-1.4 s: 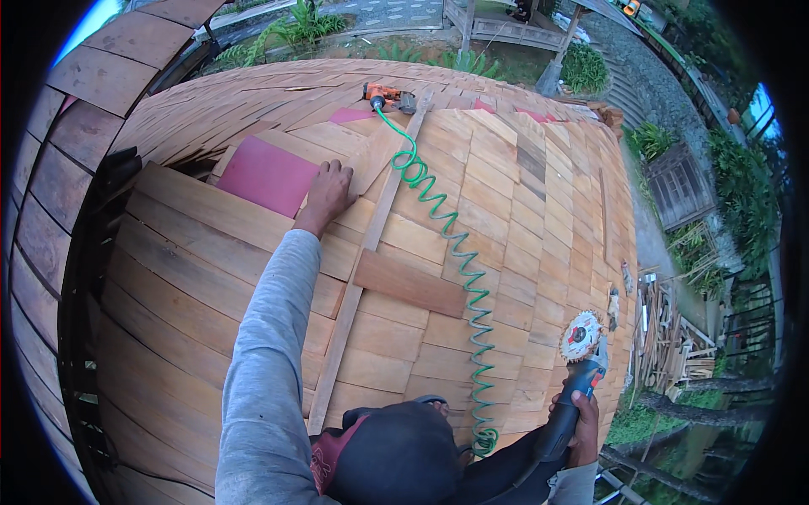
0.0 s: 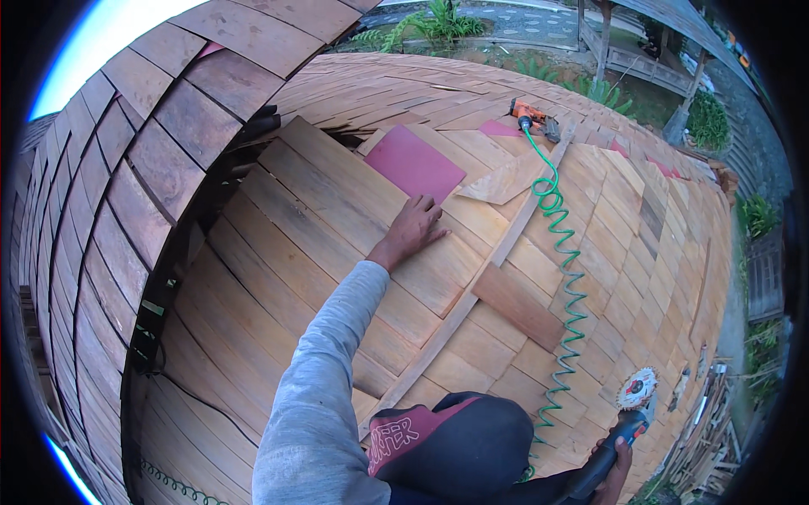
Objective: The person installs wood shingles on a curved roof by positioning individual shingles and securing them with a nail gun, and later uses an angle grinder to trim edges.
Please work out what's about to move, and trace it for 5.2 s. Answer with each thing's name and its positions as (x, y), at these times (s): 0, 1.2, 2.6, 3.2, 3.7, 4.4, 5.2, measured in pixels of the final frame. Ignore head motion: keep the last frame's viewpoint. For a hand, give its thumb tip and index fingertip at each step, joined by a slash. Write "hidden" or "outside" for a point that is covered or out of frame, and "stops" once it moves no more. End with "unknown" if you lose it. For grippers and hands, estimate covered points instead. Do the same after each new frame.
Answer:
blue angle grinder with saw blade: (622, 436) (626, 423) (624, 428) (618, 450) (629, 466) (622, 482) (599, 475)
long light wood shingle: (377, 202) (373, 209) (378, 207) (363, 195) (344, 195) (426, 203) (422, 324)
left hand: (444, 230)/(435, 214) (281, 143)/(266, 147) (364, 149)/(358, 141) (344, 143)/(308, 134) (315, 146)/(306, 148) (419, 236)/(438, 205) (439, 343)/(431, 307)
right hand: (622, 437)/(614, 432) (620, 430)/(608, 434) (618, 434)/(604, 439) (618, 451)/(611, 451) (624, 470)/(623, 461) (636, 486)/(626, 467) (625, 471)/(605, 459)

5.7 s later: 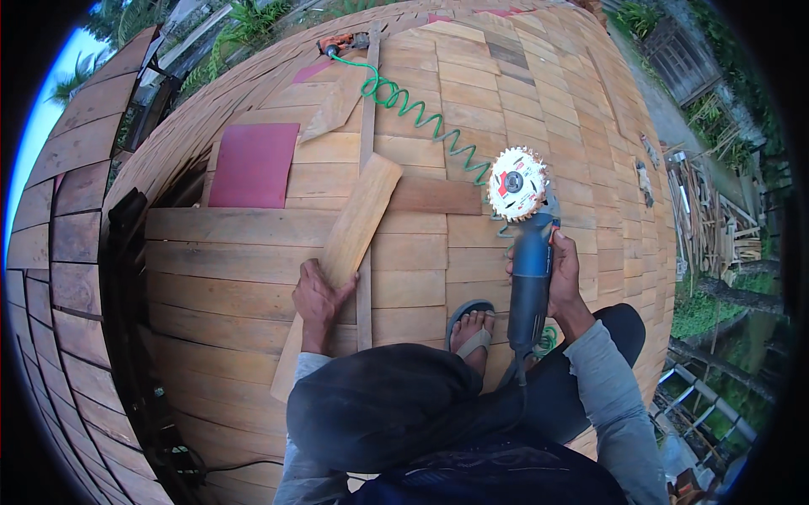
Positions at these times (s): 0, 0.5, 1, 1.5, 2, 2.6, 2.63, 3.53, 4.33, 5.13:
blue angle grinder with saw blade: (531, 259) (488, 253) (491, 281) (463, 289) (478, 283) (458, 287) (457, 287) (454, 288) (459, 270) (474, 261)
long light wood shingle: (338, 268) (351, 253) (350, 292) (349, 294) (348, 295) (347, 296) (346, 297) (348, 300) (350, 294) (346, 313)
left hand: (354, 277)/(318, 265) (372, 255)/(335, 246) (369, 306)/(334, 287) (370, 306)/(333, 287) (369, 306)/(333, 289) (371, 305)/(335, 290) (371, 305)/(335, 290) (369, 304)/(334, 286) (376, 300)/(340, 286) (379, 297)/(345, 281)
right hand: (560, 227)/(523, 236) (512, 223)/(479, 239) (515, 247)/(482, 268) (460, 271)/(456, 293) (500, 254)/(462, 284) (444, 286)/(452, 295) (443, 286)/(452, 296) (439, 279)/(450, 296) (444, 265)/(455, 281) (462, 260)/(470, 267)

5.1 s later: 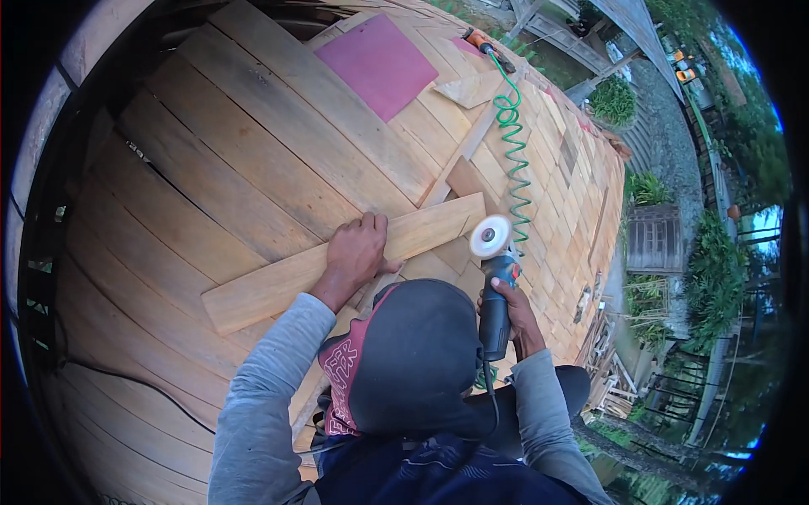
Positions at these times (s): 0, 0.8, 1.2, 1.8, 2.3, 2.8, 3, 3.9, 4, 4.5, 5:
blue angle grinder with saw blade: (498, 284) (489, 261) (495, 252) (493, 249) (501, 238) (512, 235) (537, 253) (604, 358) stops
long light wood shingle: (350, 260) (350, 259) (350, 258) (338, 263) (344, 260) (340, 256) (336, 261) (404, 73) (394, 68) (319, 73) (347, 81)
right hand: (494, 278)/(486, 287) (484, 267)/(477, 276) (490, 257)/(483, 267) (493, 250)/(487, 265) (498, 239)/(493, 252) (521, 235)/(505, 248) (568, 242)/(531, 244) (615, 361)/(604, 338) (614, 361)/(602, 338) stops

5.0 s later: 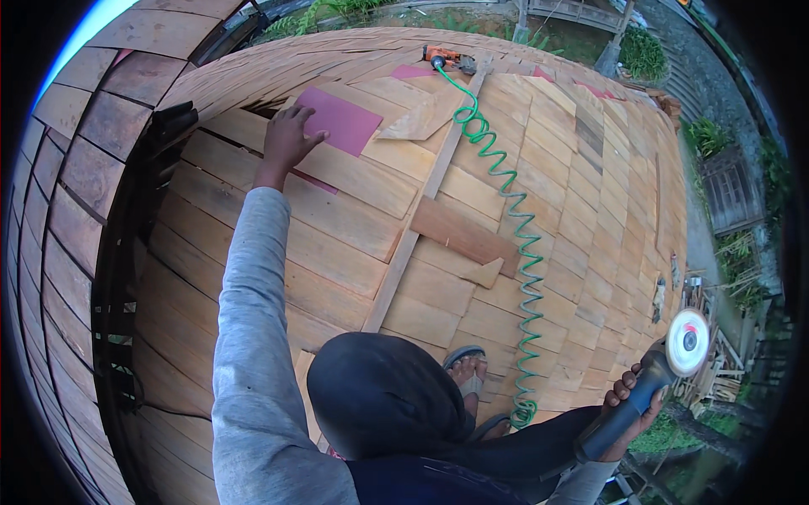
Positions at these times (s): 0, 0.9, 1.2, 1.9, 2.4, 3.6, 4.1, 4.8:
blue angle grinder with saw blade: (647, 389) (641, 390) (647, 389) (633, 393) (626, 411) (622, 379) stops
long light wood shingle: (310, 158) (297, 170) stops
long light wood shingle: hidden hidden hidden (302, 433) (282, 407) (318, 136) (326, 134) (324, 133)
pointed angle-cut wood shingle: (420, 119) (420, 119) (420, 119) (420, 119) (420, 119) (420, 119) (420, 119) (412, 100)
left hand: (320, 135)/(305, 114) (347, 166)/(327, 141) (314, 217)/(294, 191) (316, 430)/(284, 407) (300, 411)/(262, 391) (325, 157)/(355, 128) (345, 156)/(360, 131) (377, 115)/(375, 96)
right hand: (660, 388)/(638, 364) (653, 391)/(634, 370) (659, 392)/(640, 370) (654, 392)/(625, 372) (650, 404)/(622, 386) (640, 377)/(614, 366) (638, 374)/(612, 364) (634, 374)/(609, 365)

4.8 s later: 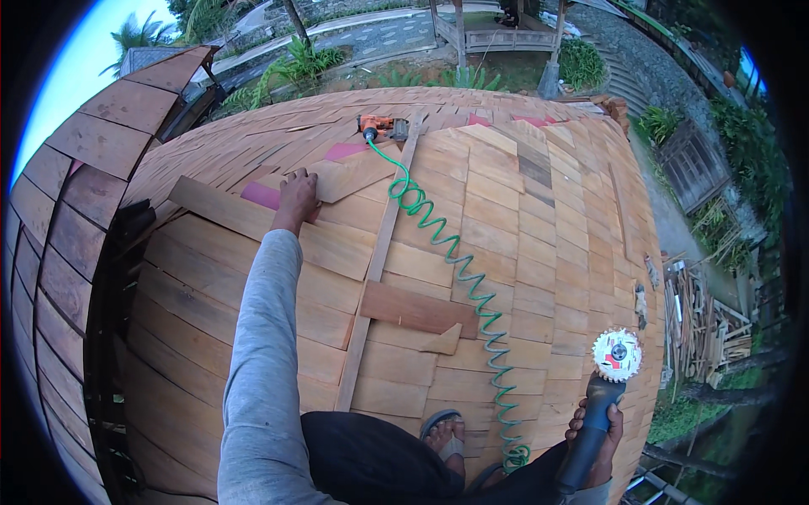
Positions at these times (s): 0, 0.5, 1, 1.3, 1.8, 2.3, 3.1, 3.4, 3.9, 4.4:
blue angle grinder with saw blade: (598, 408) (598, 408) (597, 411) (600, 409) (606, 401) (599, 408) (596, 411) (583, 417) (588, 419) (588, 406)
left hand: (317, 200)/(313, 181) (324, 191)/(320, 171) (346, 274)/(338, 227) (351, 272)/(342, 230) (348, 275)/(343, 235) (321, 237)/(296, 212) (341, 226)/(326, 207) (338, 236)/(320, 212) (337, 233)/(322, 222) (335, 240)/(323, 227)
right hand: (615, 402)/(586, 401) (615, 401)/(586, 400) (615, 403)/(585, 401) (618, 404)/(589, 402) (610, 405)/(591, 399) (615, 400)/(587, 399) (611, 407)/(583, 405) (596, 406)/(570, 404) (605, 409)/(577, 407) (606, 399)/(579, 398)

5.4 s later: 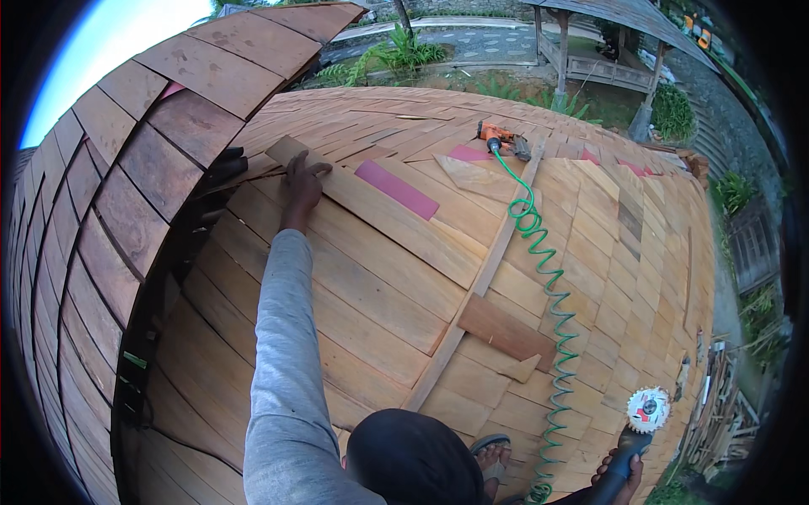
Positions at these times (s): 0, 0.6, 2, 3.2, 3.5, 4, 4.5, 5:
blue angle grinder with saw blade: (627, 454) (626, 456) (627, 471) (612, 475) (622, 467) (524, 493) (505, 494) (490, 475)
long light wood shingle: (375, 211) (375, 210) (367, 201) (430, 382) (425, 410) (422, 415) stops
left hand: (310, 178)/(329, 167) (314, 176)/(329, 166) (366, 162)/(329, 149) (393, 429)/(380, 389) (398, 446)/(381, 402) (400, 427)/(394, 401) (403, 426)/(398, 400) (405, 424)/(403, 402)
right hand: (637, 453)/(616, 449) (635, 454)/(615, 450) (641, 471)/(619, 463) (646, 454)/(607, 459) (661, 444)/(610, 449) (566, 477)/(523, 481) (547, 473)/(501, 479) (488, 459)/(485, 474)

